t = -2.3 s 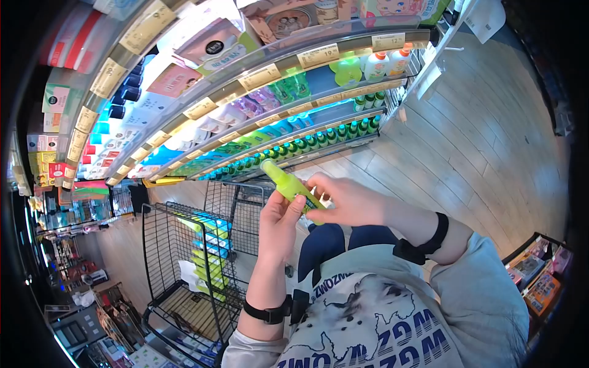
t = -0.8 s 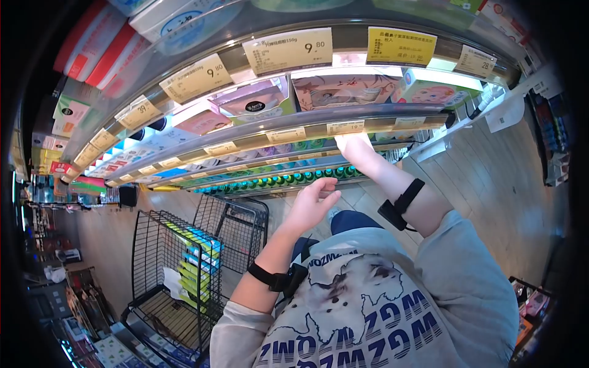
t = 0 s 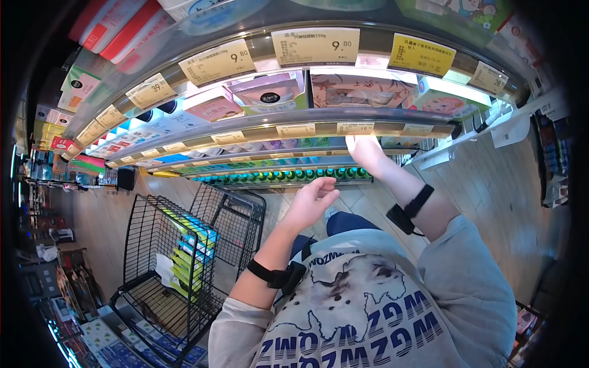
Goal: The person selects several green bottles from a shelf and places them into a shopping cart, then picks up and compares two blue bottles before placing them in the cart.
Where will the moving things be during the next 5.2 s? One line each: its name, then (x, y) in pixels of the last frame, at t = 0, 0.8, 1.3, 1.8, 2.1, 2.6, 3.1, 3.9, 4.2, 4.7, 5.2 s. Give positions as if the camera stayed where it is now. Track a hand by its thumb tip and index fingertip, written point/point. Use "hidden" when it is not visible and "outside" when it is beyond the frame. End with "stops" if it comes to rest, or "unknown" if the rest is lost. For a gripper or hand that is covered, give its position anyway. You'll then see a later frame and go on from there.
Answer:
lime green spray bottle: (188, 258) (188, 258) (188, 258) (179, 264) (138, 275) (172, 253) (241, 223) (304, 200) (347, 166) (349, 138) hidden
left hand: (337, 193)/(333, 182) (196, 271)/(197, 267) (169, 302)/(170, 299) (165, 305)/(165, 300) (149, 293)/(151, 281) (165, 282)/(172, 269) (232, 269)/(218, 231) (282, 229)/(290, 208) (339, 205)/(333, 168) (355, 168)/(343, 140) (365, 156)/(347, 135)
right hand: (346, 135)/(344, 128) (215, 255)/(210, 250) (174, 264)/(176, 257) (173, 270)/(177, 263) (127, 272)/(131, 270) (158, 241)/(161, 231) (242, 228)/(232, 203) (305, 212)/(299, 190) (347, 177)/(347, 160) (348, 142)/(349, 137) (351, 137)/(354, 137)

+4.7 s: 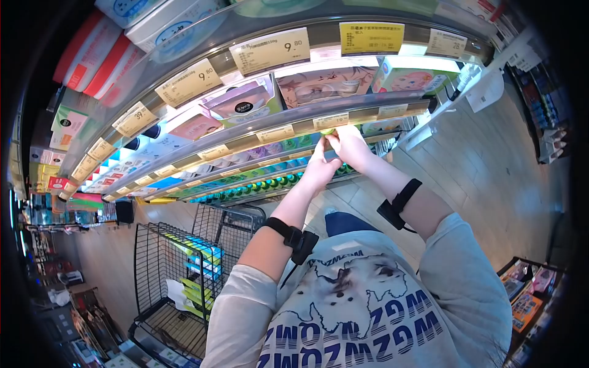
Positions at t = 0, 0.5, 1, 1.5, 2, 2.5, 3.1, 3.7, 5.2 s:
left hand: (340, 160)/(324, 136) (347, 146)/(327, 130) (350, 141)/(336, 126) (346, 139)/(340, 128) (343, 138)/(341, 127) (342, 136)/(337, 125) (346, 139)/(336, 125) (320, 177)/(318, 164) (297, 183)/(295, 171)
right hand: (329, 137)/(329, 131) (331, 131)/(334, 131) (333, 126)/(334, 125) (328, 125)/(331, 117) (327, 123)/(331, 119) (325, 120)/(329, 114) (330, 135)/(332, 137) (316, 146)/(317, 131) (309, 142)/(311, 137)

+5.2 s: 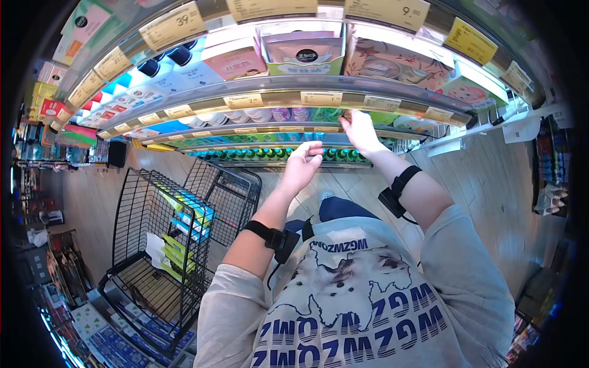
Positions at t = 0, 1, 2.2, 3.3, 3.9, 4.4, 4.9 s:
left hand: (320, 158)/(320, 145) (313, 146)/(312, 133) (320, 155)/(320, 142) (326, 153)/(328, 141) (338, 155)/(341, 143) (334, 157)/(336, 147) (332, 160)/(335, 150)
right hand: (341, 119)/(344, 114) (340, 121)/(344, 115) (341, 116)/(339, 114) (340, 120)/(343, 115) (362, 109)/(363, 113) (354, 111)/(352, 114) (351, 105)/(348, 102)

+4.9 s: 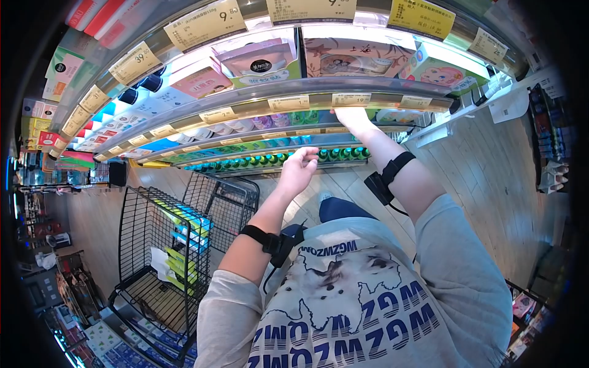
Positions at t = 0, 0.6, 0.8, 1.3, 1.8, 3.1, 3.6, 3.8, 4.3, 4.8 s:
lime green spray bottle: (180, 258) (180, 258) (180, 258) (180, 258) (180, 258) (289, 189) (341, 127) (338, 119) hidden hidden
left hand: (314, 162)/(317, 151) (315, 163)/(316, 152) (302, 168)/(305, 160) (193, 258)/(193, 255) (168, 296)/(168, 292) (278, 207)/(277, 186) (351, 146)/(338, 113) (350, 137)/(339, 112) (355, 129)/(339, 113) (351, 137)/(337, 114)
right hand: (329, 105)/(326, 102) (330, 107)/(328, 105) (330, 126)/(337, 117) (192, 228)/(191, 226) (168, 267)/(169, 261) (280, 204)/(277, 186) (352, 133)/(351, 116) (346, 120)/(345, 113) (348, 112)/(345, 116) (360, 140)/(352, 122)

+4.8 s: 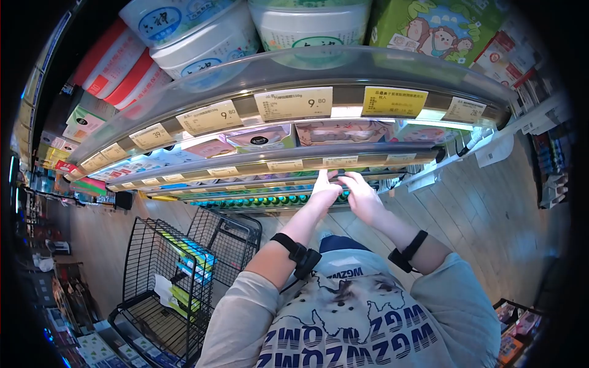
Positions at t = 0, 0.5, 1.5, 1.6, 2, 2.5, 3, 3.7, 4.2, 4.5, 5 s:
lime green spray bottle: (181, 298) (181, 298) (181, 298) (181, 298) (181, 298) (178, 297) (190, 303) (179, 266) (298, 225) (331, 186) (326, 167)
left hand: (343, 190)/(332, 167) (339, 186)/(330, 168) (307, 227)/(306, 215) (276, 248)/(275, 242) (181, 311)/(180, 307) (166, 319)/(166, 314) (171, 319)/(170, 315) (164, 291)/(169, 280) (289, 250)/(285, 226) (331, 228)/(319, 196) (336, 210)/(322, 182)
right hand: (350, 193)/(343, 177) (334, 193)/(329, 171) (322, 208)/(312, 199) (300, 221)/(289, 216) (173, 288)/(168, 288) (174, 305)/(173, 305) (182, 298)/(184, 298) (149, 262)/(141, 249) (291, 245)/(293, 228) (333, 201)/(332, 188) (324, 174)/(325, 167)

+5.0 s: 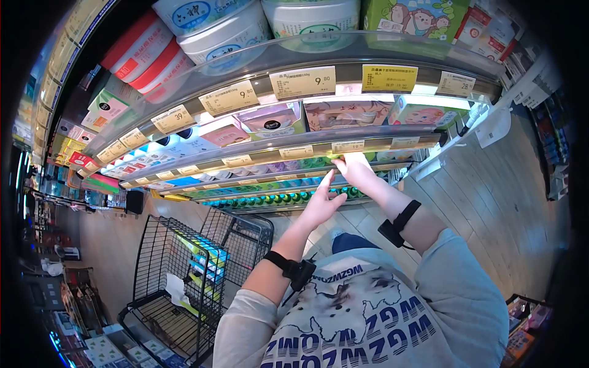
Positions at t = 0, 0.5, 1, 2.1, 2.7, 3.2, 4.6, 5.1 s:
lime green spray bottle: (202, 285) (202, 285) (202, 285) (202, 285) (208, 287) (194, 295) (282, 220) (340, 196)
left hand: (346, 196)/(331, 170) (346, 186)/(329, 162) (346, 184)/(329, 159) (207, 291)/(209, 292) (182, 326)/(182, 323) (175, 322)/(167, 317) (283, 244)/(284, 227) (340, 211)/(337, 192)
right hand: (333, 163)/(334, 156) (334, 157)/(337, 154) (335, 156)/(337, 152) (200, 275)/(198, 273) (193, 288)/(192, 289) (184, 294)/(179, 293) (312, 217)/(312, 202) (349, 201)/(349, 187)

